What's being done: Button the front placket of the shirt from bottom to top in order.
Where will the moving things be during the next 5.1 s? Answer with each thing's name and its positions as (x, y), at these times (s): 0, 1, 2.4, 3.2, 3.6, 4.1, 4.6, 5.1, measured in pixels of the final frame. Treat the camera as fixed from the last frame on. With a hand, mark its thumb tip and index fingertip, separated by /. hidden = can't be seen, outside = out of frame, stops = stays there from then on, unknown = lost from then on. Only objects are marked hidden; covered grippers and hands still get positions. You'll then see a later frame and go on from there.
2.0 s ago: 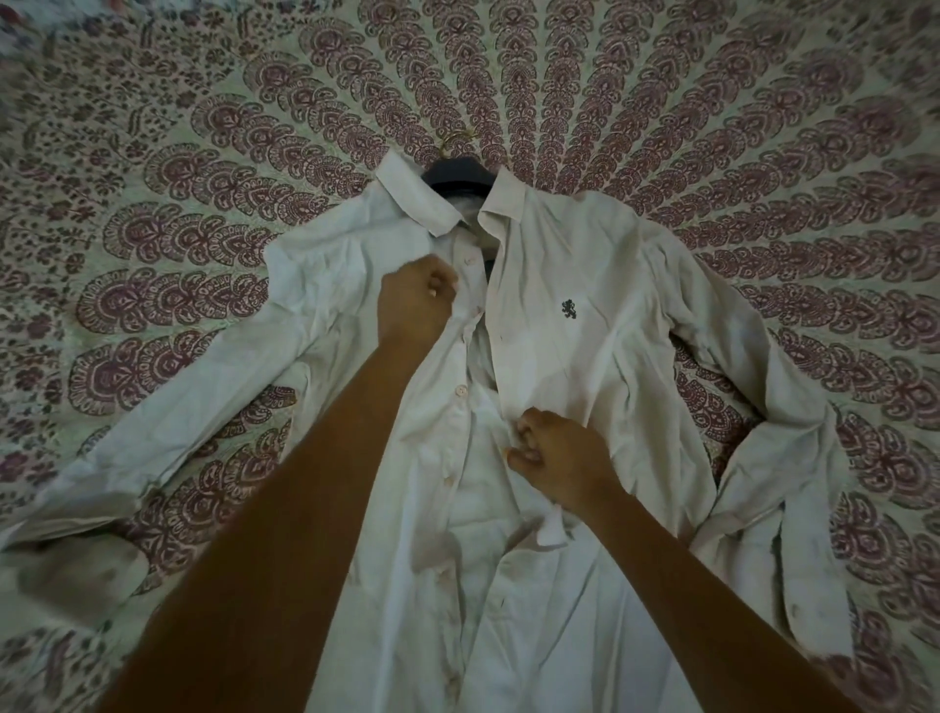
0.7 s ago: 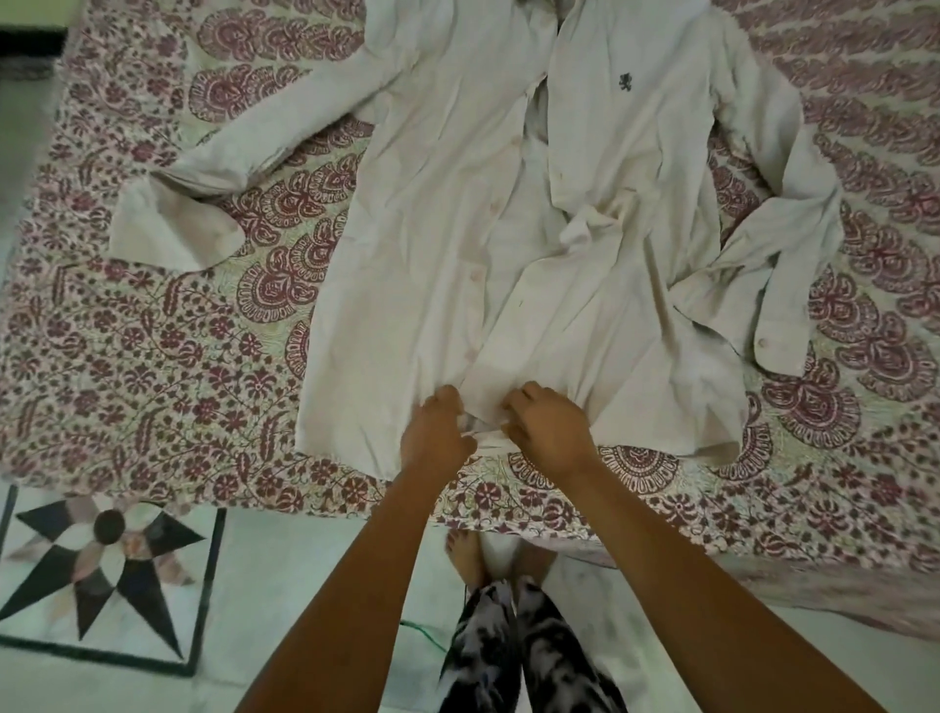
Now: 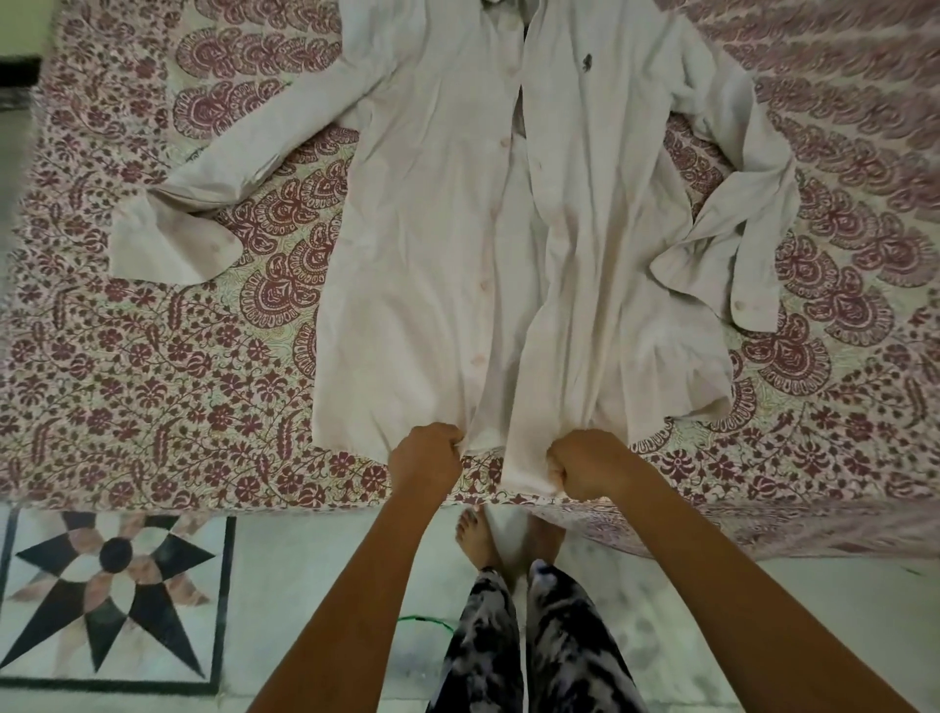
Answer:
white button-up shirt: (514, 184) (516, 193) (518, 204) stops
left hand: (443, 445)/(459, 450) (467, 363)/(484, 362) (487, 379)/(498, 372) (502, 380)/(505, 374) (495, 385)/(506, 376) (511, 371)/(505, 369) (503, 375)/(495, 370) (506, 376)/(488, 361)
right hand: (570, 473)/(558, 470) (518, 406)/(520, 398) (531, 392)/(517, 378) (517, 379)/(514, 377) (515, 384)/(511, 383) (508, 381)/(510, 383) (510, 380)/(510, 380) (516, 377)/(518, 378)

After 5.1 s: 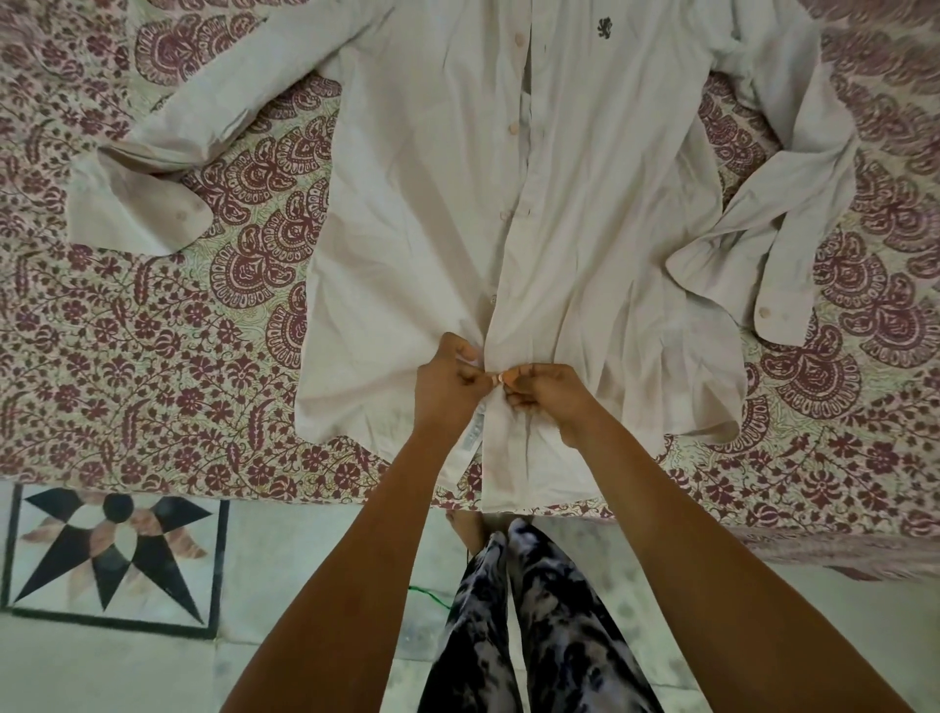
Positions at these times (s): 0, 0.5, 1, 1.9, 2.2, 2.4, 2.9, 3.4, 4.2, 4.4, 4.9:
left hand: (492, 379)/(472, 362) (464, 308)/(484, 293) (493, 289)/(497, 291) (496, 289)/(502, 285) (501, 290)/(507, 282) (493, 292)/(510, 286) (517, 288)/(514, 287) (506, 290)/(504, 279) (473, 236)/(493, 210) (463, 224)/(488, 205) (480, 206)/(500, 204)
right hand: (502, 381)/(503, 383) (487, 315)/(504, 305) (518, 301)/(514, 306) (518, 297)/(503, 300) (521, 294)/(507, 293) (511, 292)/(510, 292) (523, 291)/(523, 291) (519, 298)/(517, 293) (504, 239)/(531, 215) (515, 231)/(540, 216) (551, 214)/(548, 224)

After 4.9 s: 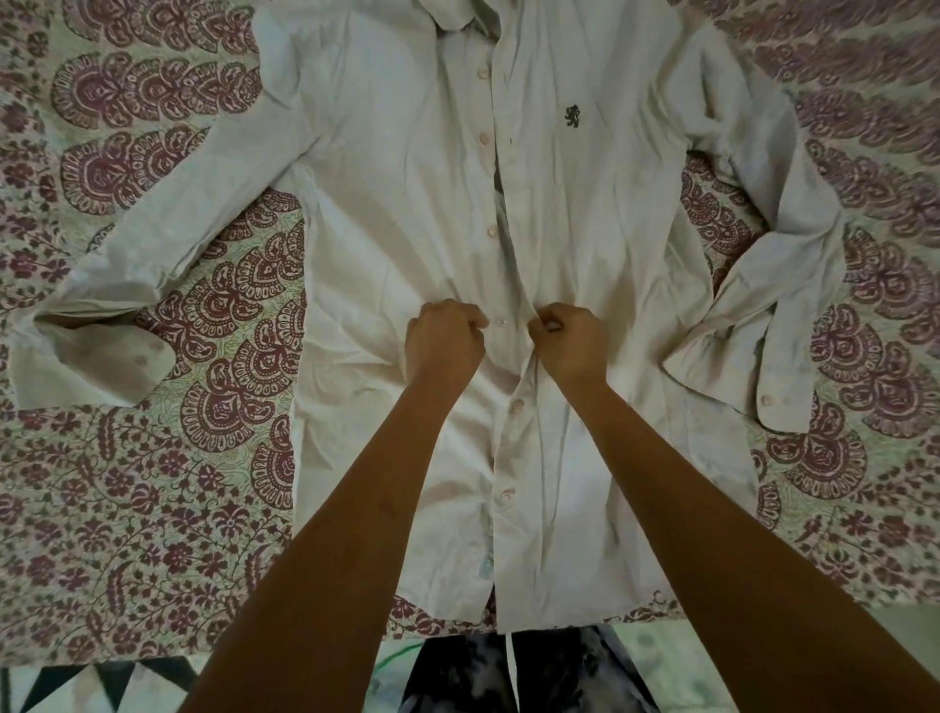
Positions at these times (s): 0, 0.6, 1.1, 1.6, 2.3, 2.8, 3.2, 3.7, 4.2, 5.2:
left hand: (463, 321)/(483, 310) (496, 320)/(503, 319) (499, 327)/(513, 325) (497, 322)/(506, 319) (515, 308)/(514, 317) (495, 306)/(502, 314) (486, 316)/(488, 292) (490, 319)/(484, 314) (451, 235)/(474, 219) (503, 232)/(504, 218)
right hand: (538, 320)/(536, 325) (530, 326)/(529, 327) (524, 321)/(518, 329) (528, 324)/(510, 324) (513, 311)/(518, 320) (508, 310)/(507, 316) (514, 313)/(508, 315) (519, 314)/(512, 313) (490, 237)/(509, 223) (519, 237)/(507, 225)

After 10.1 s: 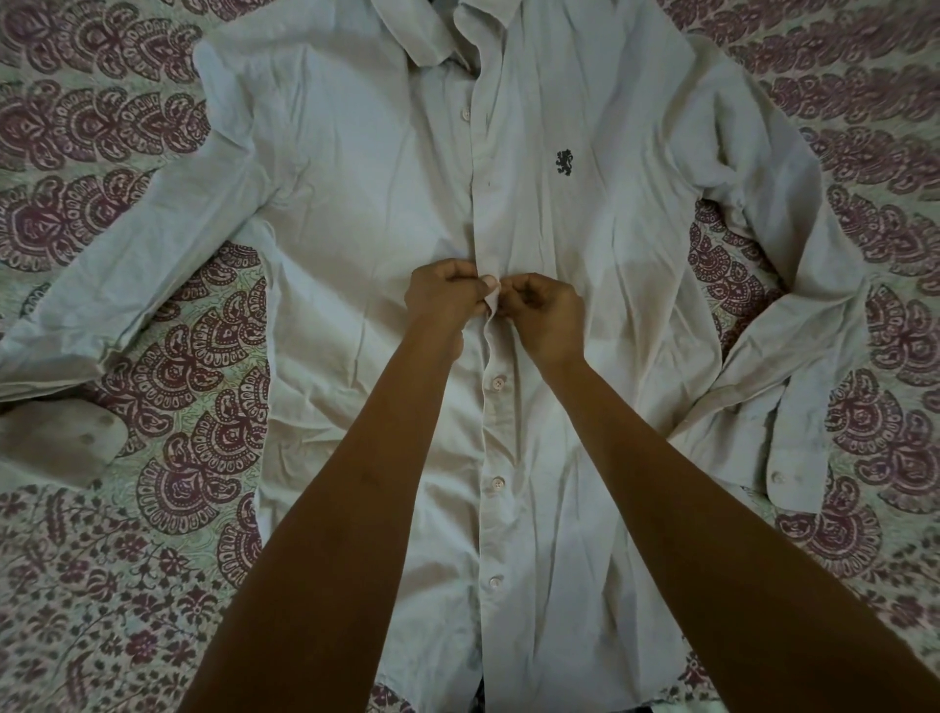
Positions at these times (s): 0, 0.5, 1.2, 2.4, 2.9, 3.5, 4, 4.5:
left hand: (495, 284)/(490, 277) (492, 285)/(490, 281) (485, 279)/(480, 282) (451, 180)/(471, 171) (472, 185)/(481, 184) (473, 174)/(481, 170) (477, 180)/(485, 175) (478, 172)/(487, 183)
right hand: (501, 293)/(493, 296) (497, 295)/(495, 294) (502, 290)/(498, 296) (499, 176)/(502, 175) (505, 185)/(496, 198) (500, 188)/(491, 182) (507, 184)/(496, 187) (494, 183)/(495, 177)

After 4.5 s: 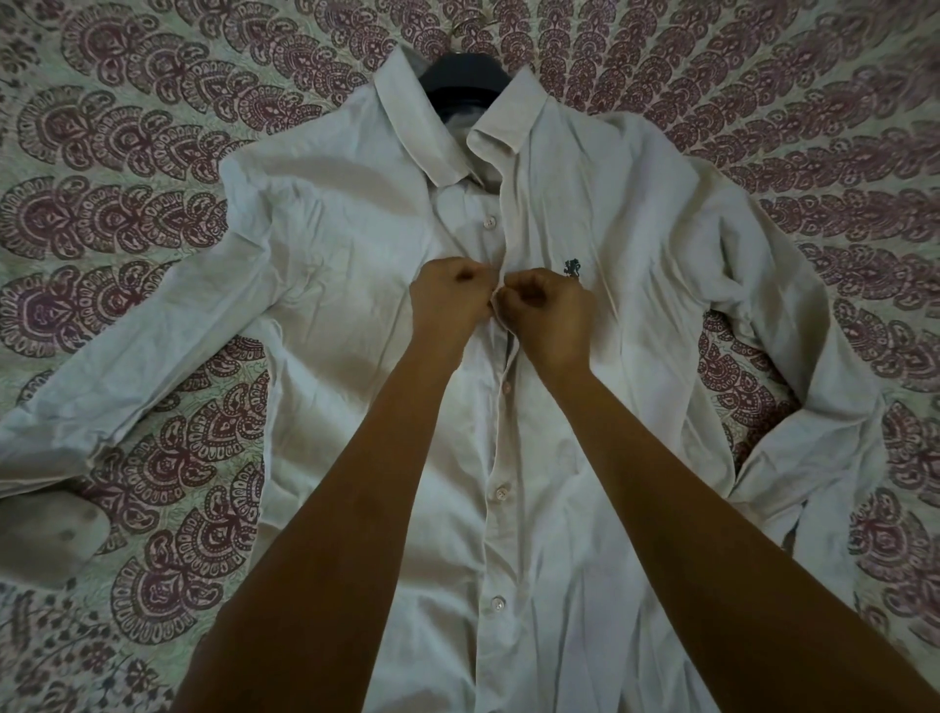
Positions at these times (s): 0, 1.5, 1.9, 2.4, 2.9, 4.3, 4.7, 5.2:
left hand: (487, 281)/(495, 290) (467, 243)/(462, 228) (465, 219)/(475, 205) (484, 215)/(476, 221) (473, 218)/(485, 214) (490, 206)/(479, 204) (480, 216)/(482, 203) (458, 168)/(472, 164)
right hand: (502, 291)/(503, 284) (507, 219)/(515, 207) (523, 214)/(528, 225) (507, 236)/(503, 246) (496, 239)/(496, 241) (498, 221)/(493, 219) (499, 216)/(493, 218) (480, 147)/(502, 165)

